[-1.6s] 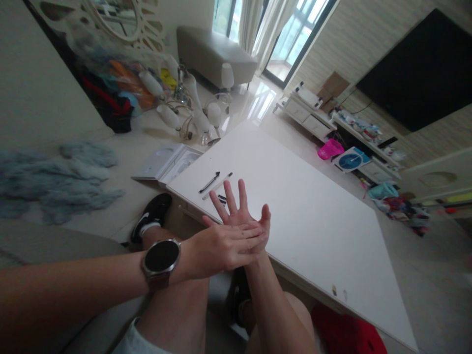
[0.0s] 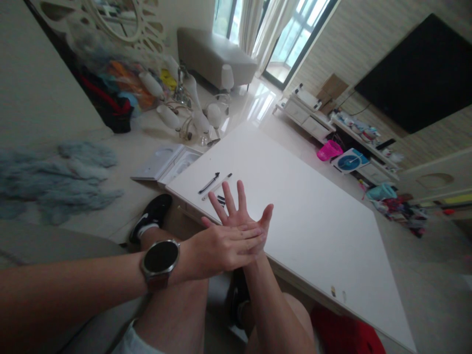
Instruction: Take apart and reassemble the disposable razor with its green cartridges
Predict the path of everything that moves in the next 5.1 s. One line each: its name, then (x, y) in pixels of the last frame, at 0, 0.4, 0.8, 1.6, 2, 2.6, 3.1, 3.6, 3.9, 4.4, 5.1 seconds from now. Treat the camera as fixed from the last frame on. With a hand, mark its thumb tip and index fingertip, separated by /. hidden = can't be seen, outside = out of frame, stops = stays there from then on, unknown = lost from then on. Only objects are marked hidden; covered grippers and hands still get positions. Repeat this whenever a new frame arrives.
left hand: (253, 260)/(261, 256) (253, 259)/(263, 254) (252, 259)/(261, 257) (251, 256)/(263, 256) (250, 256)/(262, 255) (237, 238)/(267, 226) (225, 232)/(259, 213) (207, 194)/(218, 178) (206, 209)/(217, 201) (208, 224)/(223, 207) (203, 221)/(213, 205)
right hand: (274, 204)/(241, 180) (275, 206)/(241, 181) (268, 214)/(243, 181) (278, 212)/(243, 182) (268, 209)/(231, 187) (275, 200)/(251, 179) (252, 215)/(251, 183) (273, 198)/(267, 180) (284, 196)/(280, 187) (237, 206)/(233, 205) (219, 218)/(219, 213)

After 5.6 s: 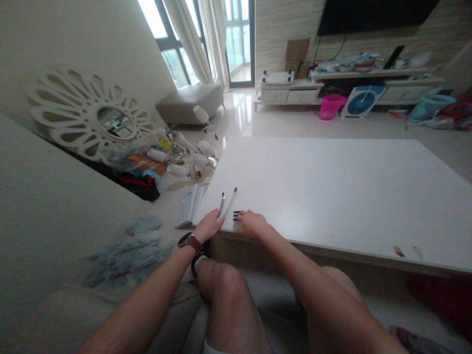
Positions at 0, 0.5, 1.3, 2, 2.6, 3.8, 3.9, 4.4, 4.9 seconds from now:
black and silver razor handle: (221, 206) (219, 208) (218, 198) (229, 207) (234, 216) (235, 212) stops
left hand: (223, 218)/(223, 212) (218, 218)/(220, 217) (235, 205)/(228, 202) (232, 197)/(237, 205) (238, 201)/(243, 209) stops
right hand: (239, 229)/(236, 222) (239, 224)/(238, 221) (240, 218)/(238, 218) (242, 220)/(241, 221) (241, 218)/(241, 220) (244, 195)/(239, 195) stops

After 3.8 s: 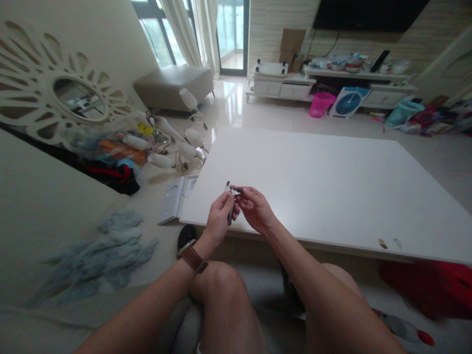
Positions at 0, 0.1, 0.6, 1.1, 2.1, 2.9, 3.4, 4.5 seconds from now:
black and silver razor handle: (232, 208) (231, 209) (232, 209) (232, 207) (231, 205) (232, 204) (234, 203) (230, 219)
right hand: (242, 190)/(236, 189) (242, 190)/(237, 190) (245, 189)/(240, 187) (244, 189)/(236, 188) (242, 191)/(234, 190) (240, 192)/(236, 192) (246, 185)/(244, 185) (238, 199)/(235, 197)

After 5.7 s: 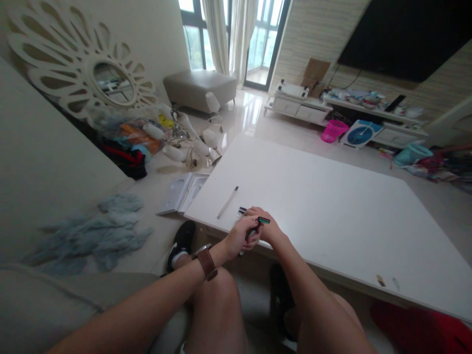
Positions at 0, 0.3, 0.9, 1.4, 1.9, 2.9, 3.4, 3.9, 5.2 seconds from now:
black and silver razor handle: (251, 234) (249, 229) (242, 224) (235, 224) (239, 227) (246, 236) (246, 232) (244, 222) (247, 223)
green razor cartridge: (263, 220) (259, 213) (244, 204) (229, 203) (235, 206) (246, 213) (245, 208) (244, 202) (251, 210)
clear tray of spare cartridges: (243, 211) (243, 212) (243, 212) (244, 213) (275, 217) (299, 225) (262, 215) (227, 206) (227, 206)
left hand: (262, 222)/(259, 231) (262, 220)/(254, 219) (248, 209)/(243, 213) (237, 203)/(238, 208) (243, 210)/(243, 213) (253, 219)/(253, 218) (252, 212)/(252, 213) (251, 207)/(248, 209) (255, 216)/(252, 217)
right hand: (246, 229)/(245, 225) (251, 219)/(249, 219) (246, 208)/(246, 204) (241, 228)/(238, 222) (274, 233)/(272, 229) (296, 240)/(294, 235) (236, 231)/(235, 222) unknown

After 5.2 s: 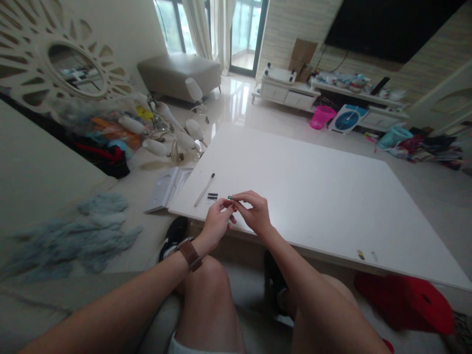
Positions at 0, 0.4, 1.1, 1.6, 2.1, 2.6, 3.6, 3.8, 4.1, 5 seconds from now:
green razor cartridge: (233, 199) (236, 194) (251, 206) (252, 210) (242, 218) (239, 216) (234, 211) (232, 207) (233, 202) (235, 202)
white toothbrush with dark bristles: (204, 190) (204, 190) (204, 190) (204, 190) (204, 190) (204, 190) (209, 192) (210, 192) (231, 190) (259, 183)
left hand: (238, 204)/(236, 206) (239, 206)/(235, 209) (234, 215)/(231, 211) (232, 218)/(233, 214) (231, 226)/(234, 211) (212, 212)/(207, 202) unknown
right hand: (233, 201)/(230, 200) (237, 198)/(235, 199) (253, 207)/(250, 207) (255, 211)/(250, 210) (244, 220)/(238, 218) (230, 235)/(218, 225) (236, 216)/(230, 212) (232, 208)/(231, 206) (230, 203)/(234, 202) (250, 187)/(250, 188)

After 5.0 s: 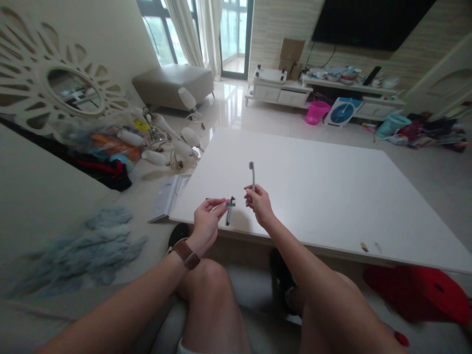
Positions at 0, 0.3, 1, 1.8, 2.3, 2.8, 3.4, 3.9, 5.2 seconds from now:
green razor cartridge: (231, 205) (226, 201) (220, 197) (215, 193) stops
white toothbrush with dark bristles: (254, 184) (239, 190) (237, 186) (229, 200) (237, 193) (233, 198) (233, 201) (244, 187) (232, 198)
left hand: (229, 203)/(222, 202) (226, 200)/(217, 200) (224, 204)/(222, 200) (217, 199)/(216, 197) stops
right hand: (245, 189)/(246, 190) (228, 200)/(230, 202) (236, 188)/(228, 196) (231, 199)/(239, 210) (235, 197)/(242, 209) (236, 199)/(243, 208) (235, 200)/(242, 208) (242, 191)/(247, 203) (234, 200)/(234, 207)

